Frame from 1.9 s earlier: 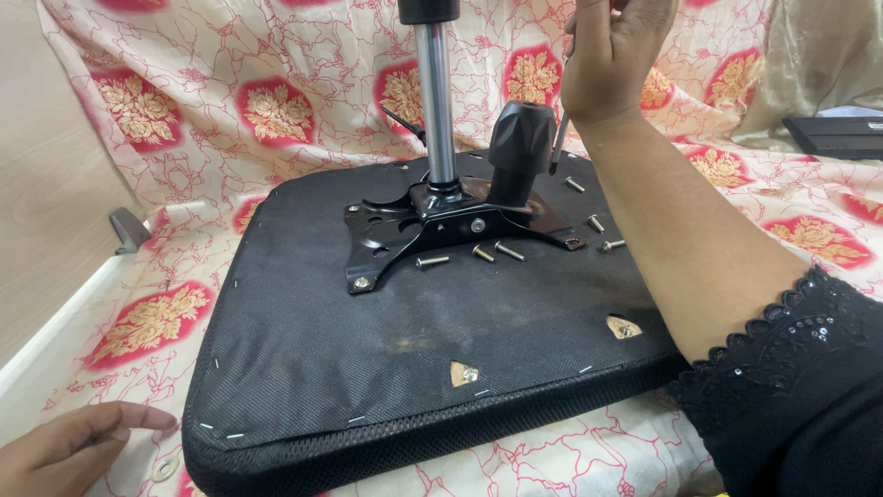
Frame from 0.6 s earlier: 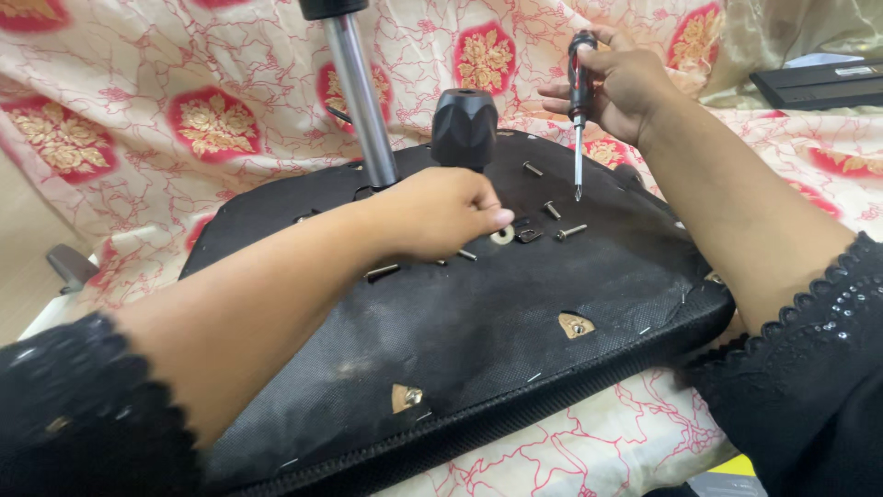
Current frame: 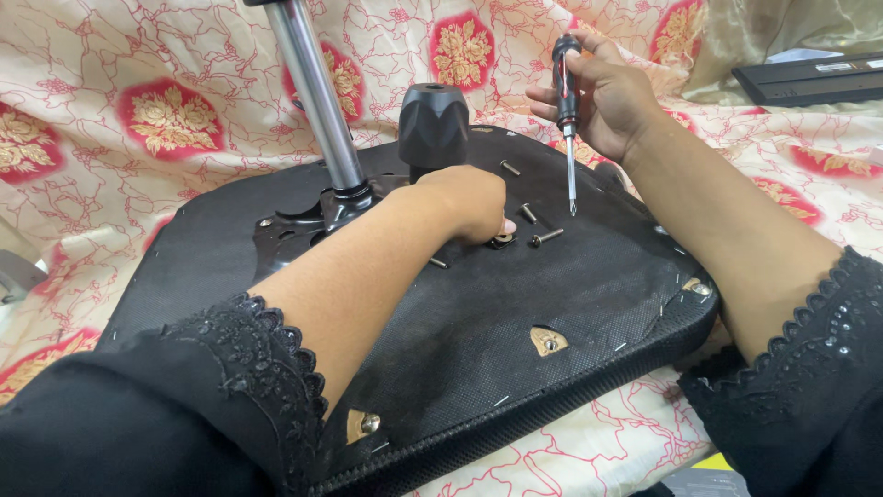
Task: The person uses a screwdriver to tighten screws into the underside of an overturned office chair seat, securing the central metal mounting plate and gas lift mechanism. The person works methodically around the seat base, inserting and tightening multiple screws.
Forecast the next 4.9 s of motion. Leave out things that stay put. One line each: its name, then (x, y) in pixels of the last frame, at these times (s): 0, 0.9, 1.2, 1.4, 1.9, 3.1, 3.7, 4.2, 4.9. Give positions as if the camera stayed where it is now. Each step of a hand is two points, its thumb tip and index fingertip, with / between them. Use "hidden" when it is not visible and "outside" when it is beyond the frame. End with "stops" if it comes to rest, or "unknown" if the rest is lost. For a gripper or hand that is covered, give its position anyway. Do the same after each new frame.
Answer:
black and red screwdriver: (567, 116) (573, 115) (576, 115) (576, 116) (576, 116) (575, 117) (555, 62) (531, 106) (504, 125)
left hand: (512, 233)/(481, 220) (503, 221)/(504, 220) (509, 229)/(510, 228) (506, 231)/(508, 229) (500, 237)/(504, 228) (506, 245)/(502, 234) (504, 246)/(500, 232) (502, 247)/(503, 210) (505, 245)/(501, 238)
right hand: (575, 55)/(570, 30) (591, 49)/(599, 17) (595, 48)/(604, 17) (595, 49)/(603, 16) (595, 50)/(604, 17) (592, 48)/(601, 17) outside (537, 17)/outside (522, 30)/outside

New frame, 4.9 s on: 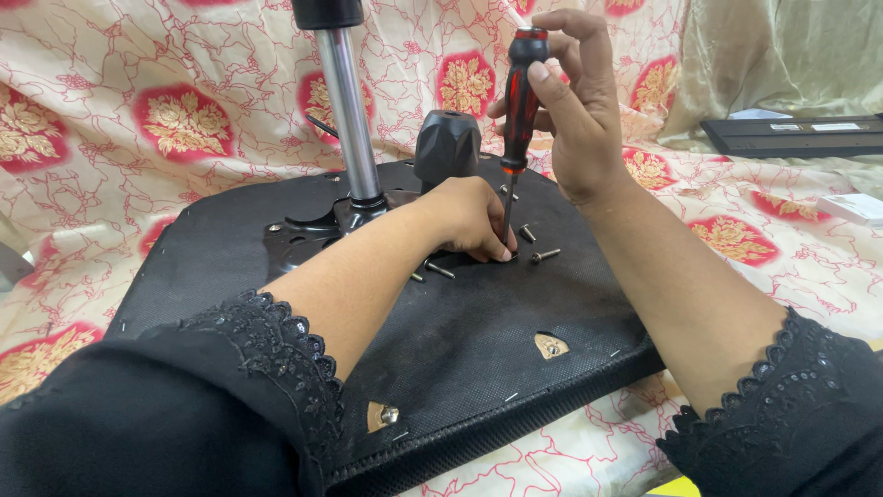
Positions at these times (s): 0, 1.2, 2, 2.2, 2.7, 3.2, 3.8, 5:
black and red screwdriver: (515, 149) (491, 149) (489, 150) (486, 151) (493, 151) (477, 154) stops
left hand: (505, 257)/(500, 251) (180, 243)/(191, 229) (181, 254)/(186, 246) stops
right hand: (536, 72)/(545, 34) (458, 98)/(486, 27) (492, 72)/(482, 33) (491, 47)/(481, 21) (482, 70)/(501, 38) (474, 57)/(456, 31) (478, 62)/(471, 36) (485, 64)/(471, 42)

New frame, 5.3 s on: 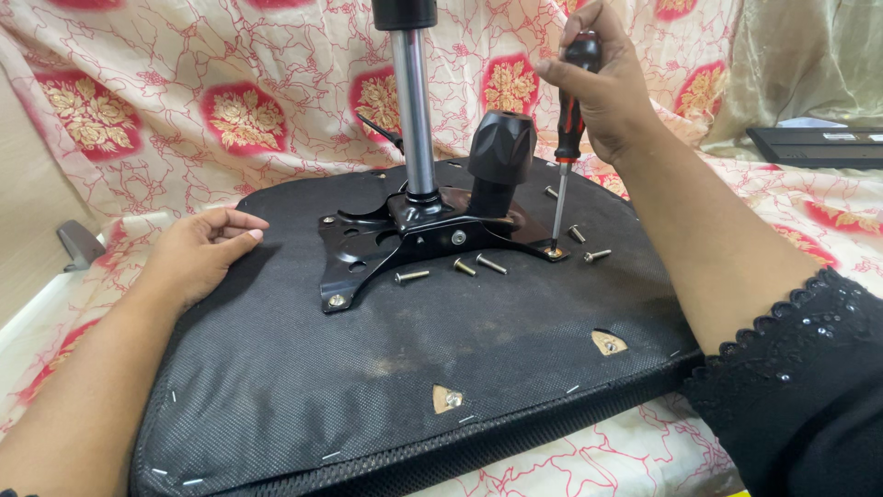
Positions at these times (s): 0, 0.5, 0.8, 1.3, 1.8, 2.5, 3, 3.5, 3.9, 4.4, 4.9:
black and red screwdriver: (568, 145) (561, 146) (555, 145) (561, 146) (565, 144) (557, 146) (561, 145) (555, 145) (544, 145) (587, 112) (604, 99)
left hand: (256, 238)/(260, 232) (256, 238)/(260, 232) (257, 238)/(259, 231) (258, 238)/(260, 232) (259, 239)/(260, 231) (258, 239)/(260, 233) (258, 238)/(262, 232) (257, 241)/(262, 233) (265, 249)/(273, 238) (271, 262)/(281, 236) (282, 279)/(279, 244)
right hand: (539, 68)/(567, 38) (533, 69)/(551, 37) (568, 61)/(544, 47) (567, 44)/(552, 46) (540, 44)/(544, 42) (571, 43)/(545, 42) (540, 48)/(554, 44) (530, 66)/(556, 42) (533, 72)/(535, 40) (626, 19)/(635, 9) (673, 45)/(661, 54)

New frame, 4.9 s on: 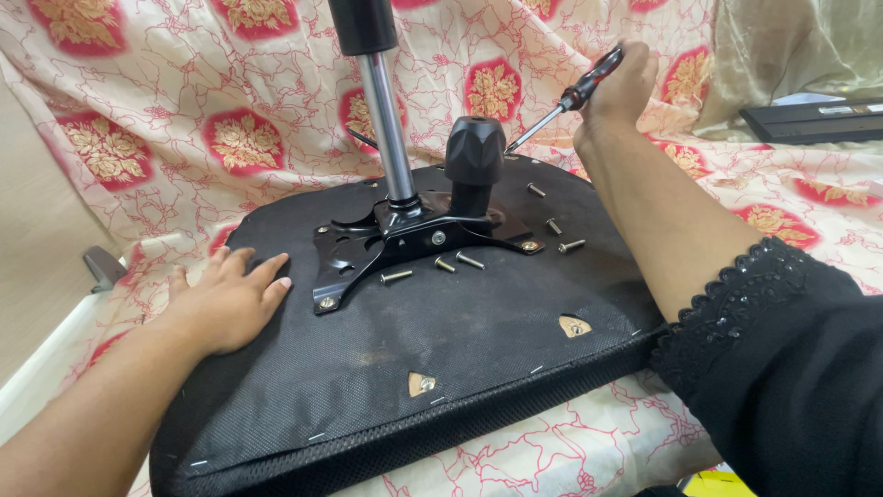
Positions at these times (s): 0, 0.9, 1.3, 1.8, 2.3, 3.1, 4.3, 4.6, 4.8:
silver screw: (571, 246) (572, 291) (572, 315) (577, 316) (580, 315) (577, 318) stops
left hand: (285, 286)/(283, 256) (563, 253)/(567, 250) (572, 292)/(577, 312) (583, 303)/(588, 304) (589, 304)/(581, 296) (580, 313)/(592, 299) (586, 318)/(598, 305) (590, 322)/(584, 303) (598, 329)/(569, 303)
right hand: (631, 41)/(622, 50) (627, 54)/(615, 67) stops

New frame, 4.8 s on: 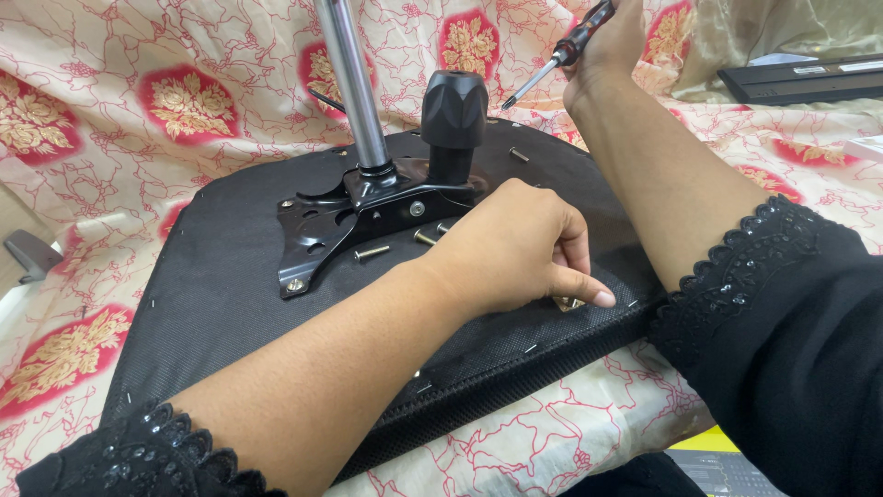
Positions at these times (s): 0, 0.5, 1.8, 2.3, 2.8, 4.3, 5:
black and red screwdriver: (568, 50) (569, 48) (652, 116) (651, 116) (642, 118) (628, 120) (625, 120)
silver screw: (571, 301) (574, 297) (577, 283) (581, 284) (578, 287) (579, 305) (573, 305)
left hand: (604, 308)/(568, 280) (592, 293)/(605, 282) (583, 308)/(574, 294) (590, 307)/(569, 297) (592, 307)/(577, 296) (605, 296)/(564, 288) (603, 300)/(561, 291)
right hand: outside/(606, 12) outside/(605, 8) outside outside outside outside outside

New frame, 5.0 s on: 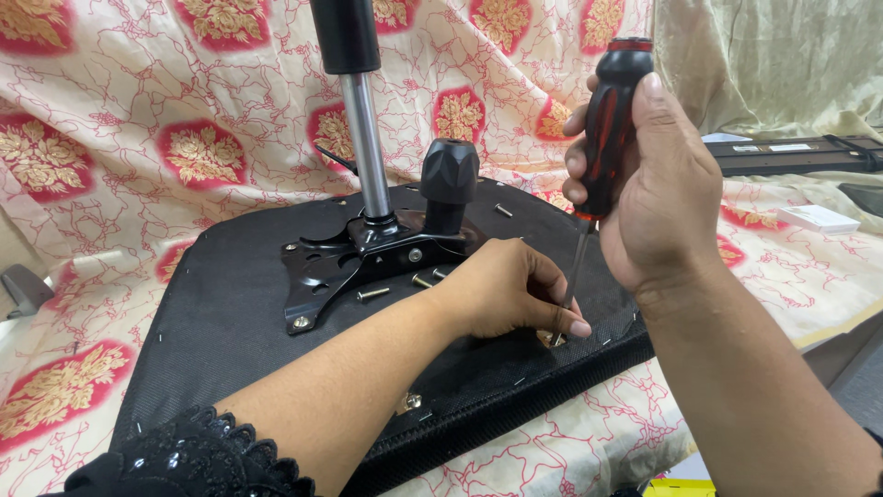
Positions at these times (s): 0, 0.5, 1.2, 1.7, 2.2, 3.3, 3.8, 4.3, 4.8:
left hand: (581, 334)/(545, 327) (584, 337)/(549, 328) (584, 339)/(563, 323) (587, 340)/(552, 328) (581, 338)/(556, 329) (583, 336)/(553, 325) (582, 336)/(555, 324) (580, 337)/(559, 324) (589, 334)/(571, 330)
right hand: (661, 81)/(603, 88) (649, 90)/(597, 91) (672, 103)/(600, 115) (648, 118)/(621, 131) (654, 118)/(635, 131) (650, 105)/(601, 102) (681, 95)/(585, 113) (662, 108)/(592, 119) (606, 106)/(598, 112)

